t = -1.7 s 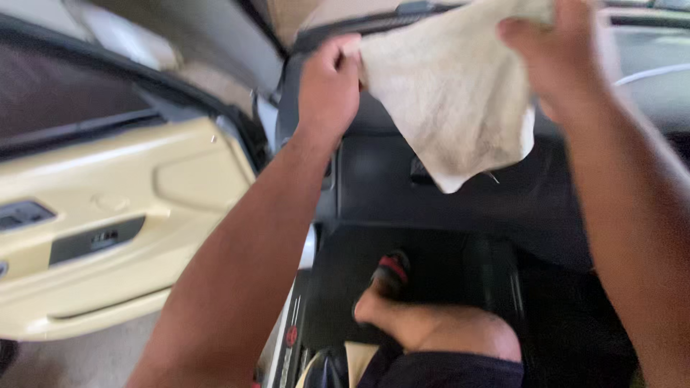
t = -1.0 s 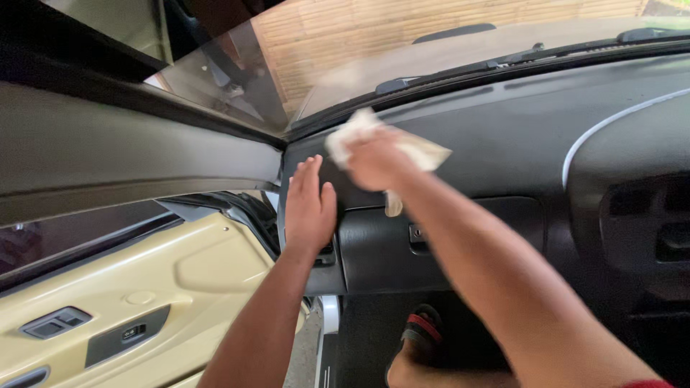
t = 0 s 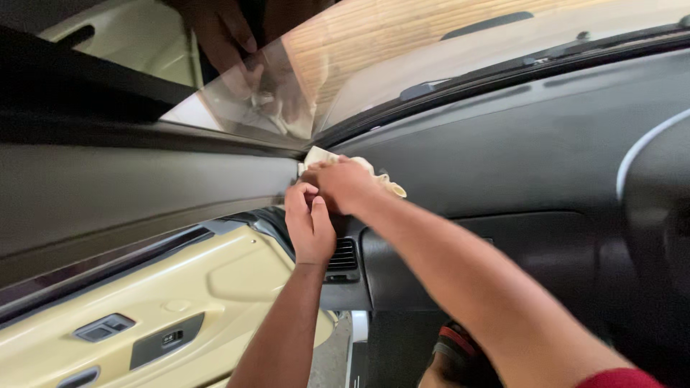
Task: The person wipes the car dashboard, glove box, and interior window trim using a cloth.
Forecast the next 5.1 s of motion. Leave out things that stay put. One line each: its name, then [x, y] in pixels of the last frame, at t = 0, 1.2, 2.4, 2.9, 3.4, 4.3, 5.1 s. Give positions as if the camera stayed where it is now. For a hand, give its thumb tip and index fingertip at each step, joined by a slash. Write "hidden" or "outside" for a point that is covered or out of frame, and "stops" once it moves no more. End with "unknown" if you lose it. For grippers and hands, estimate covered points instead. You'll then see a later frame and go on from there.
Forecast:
cream cleaning cloth: [347, 168] [352, 162] [308, 247] [376, 295] [351, 288] [394, 272] [435, 212]
left hand: [318, 200]/[317, 191] [296, 204]/[295, 178] [252, 295]/[249, 258] [292, 296]/[297, 262] [293, 308]/[300, 270] [326, 311]/[329, 272] [390, 316]/[377, 280]
right hand: [318, 191]/[310, 180] [361, 180]/[363, 179] [293, 292]/[277, 281] [413, 339]/[405, 328] [356, 332]/[345, 319] [363, 300]/[360, 288] [436, 238]/[436, 222]

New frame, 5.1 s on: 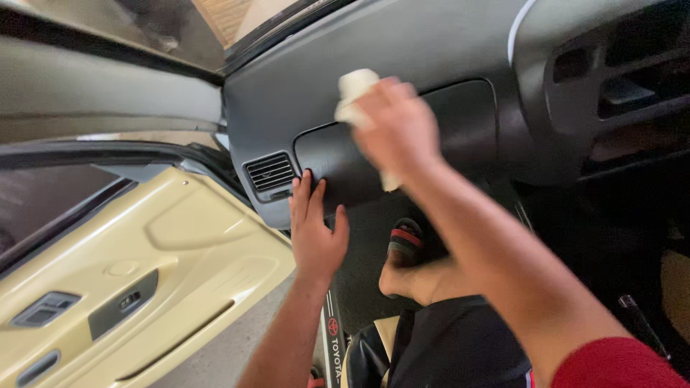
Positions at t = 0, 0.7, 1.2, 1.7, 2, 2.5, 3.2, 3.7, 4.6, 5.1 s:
cream cleaning cloth: [360, 102] [337, 156] [349, 122] [463, 145] [457, 160] [415, 114] [511, 27] [409, 42] outside [330, 30]
left hand: [340, 208]/[323, 180] [322, 205]/[320, 193] [319, 189]/[313, 169] [365, 201]/[356, 169] [391, 197]/[373, 157] [385, 194]/[365, 155] [359, 184]/[343, 140] [351, 116]/[340, 86] [371, 110]/[354, 76] [379, 109]/[358, 74]
right hand: [366, 127]/[362, 111] [330, 175]/[324, 162] [350, 156]/[347, 141] [457, 163]/[455, 148] [438, 191]/[450, 156] [419, 144]/[420, 129] [498, 34]/[510, 31] [414, 54]/[415, 49] outside [338, 40]/[334, 38]

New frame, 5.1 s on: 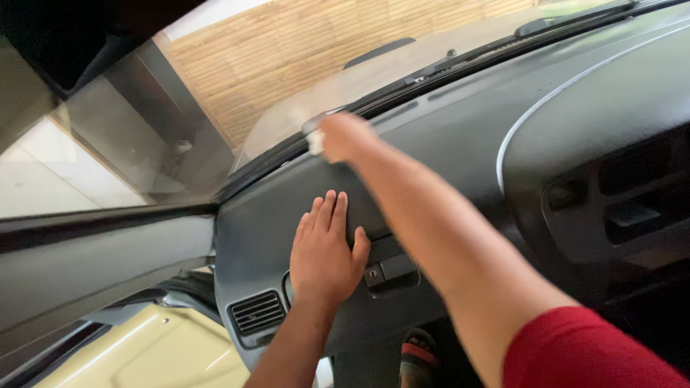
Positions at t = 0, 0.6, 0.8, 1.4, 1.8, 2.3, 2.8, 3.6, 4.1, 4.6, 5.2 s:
cream cleaning cloth: [316, 140] [262, 172] [238, 201] [353, 145] [459, 127] [402, 205] [467, 179] [516, 148] [491, 197] [552, 244] [464, 228]
left hand: [359, 232]/[338, 195] [360, 237]/[338, 196] [362, 244]/[340, 202] [357, 234]/[336, 201] [356, 235]/[334, 203] [354, 237]/[333, 204] [353, 235]/[334, 203] [351, 233]/[333, 202] [348, 243]/[328, 208] [351, 268]/[328, 227] [351, 278]/[324, 231]
right hand: [324, 149]/[320, 146] [284, 176]/[281, 165] [256, 211]/[245, 197] [363, 165]/[367, 158] [485, 134]/[487, 123] [430, 204]/[433, 199] [500, 200]/[507, 191] [579, 150]/[587, 144] [508, 221]/[515, 198] [567, 252]/[581, 245] [468, 248]/[475, 242]

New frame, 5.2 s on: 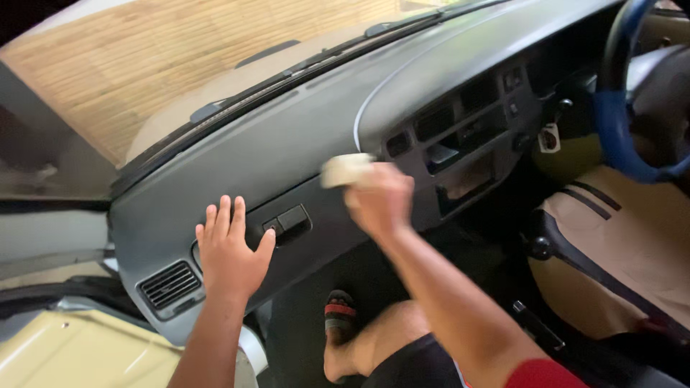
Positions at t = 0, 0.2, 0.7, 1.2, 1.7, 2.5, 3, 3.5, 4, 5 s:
cream cleaning cloth: [347, 170] [261, 197] [320, 116] [337, 183] [347, 237] [399, 227] [262, 307] [294, 281] [160, 344] [179, 213]
left hand: [269, 232]/[236, 198] [264, 235]/[242, 199] [265, 236]/[241, 196] [269, 275]/[241, 235] [275, 303]/[246, 265] [278, 310]/[250, 278] [259, 325]/[230, 297] [230, 356]/[197, 330] [179, 370]/[174, 348] [183, 334]/[158, 321]
right hand: [354, 185]/[357, 179] [278, 206]/[273, 197] [327, 126]/[331, 127] [348, 198]/[352, 181] [363, 229]/[366, 218] [397, 226]/[407, 219] [261, 312]/[255, 309] [295, 284]/[300, 271] [182, 367]/[160, 351] [186, 205]/[182, 193]

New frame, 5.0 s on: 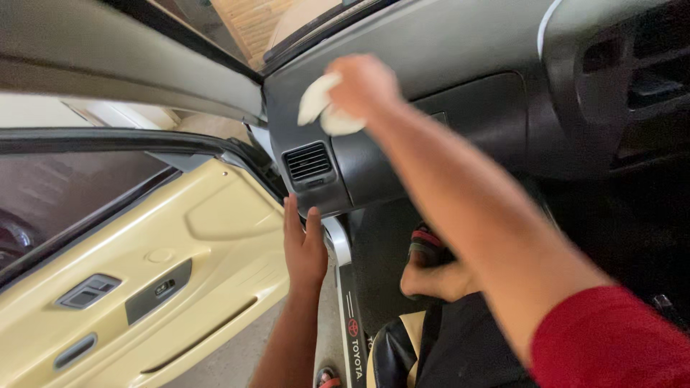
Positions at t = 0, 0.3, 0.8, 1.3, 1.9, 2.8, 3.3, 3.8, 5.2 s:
cream cleaning cloth: [326, 106] [455, 44] [302, 107] [454, 30] [278, 105] outside [311, 73] hidden [578, 8]
left hand: [314, 211]/[292, 195] [326, 200]/[296, 177] [339, 201]/[304, 177] [354, 164]/[330, 129] [359, 163]/[353, 132] [358, 142]/[339, 104] [357, 143]/[341, 106] [355, 142]/[341, 105] [353, 146]/[337, 113]
right hand: [334, 99]/[331, 87] [462, 61]/[473, 39] [315, 114]/[317, 99] [467, 20]/[470, 11] [284, 108]/[282, 103] outside [328, 71]/[323, 65] outside [585, 2]/outside

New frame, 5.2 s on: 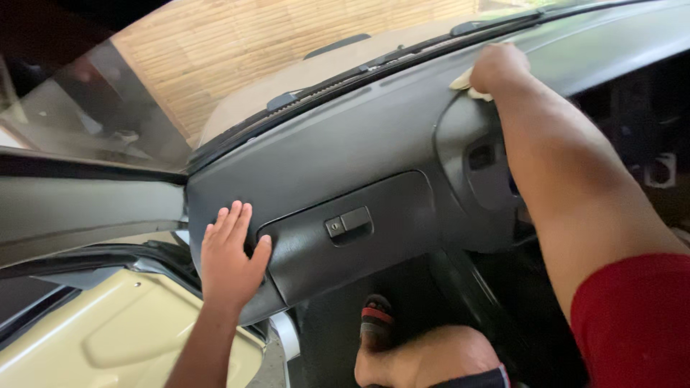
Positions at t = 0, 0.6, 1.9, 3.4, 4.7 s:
cream cleaning cloth: [470, 84] [462, 66] [386, 193] [267, 277] [433, 228]
left hand: [266, 238]/[246, 205] [270, 228]/[242, 197] [286, 284]/[259, 248] [254, 314]/[237, 277] [303, 303]/[284, 259]
right hand: [475, 80]/[482, 74] [459, 69]/[460, 60] [391, 198]/[389, 178] [282, 277]/[272, 270] [438, 223]/[451, 214]

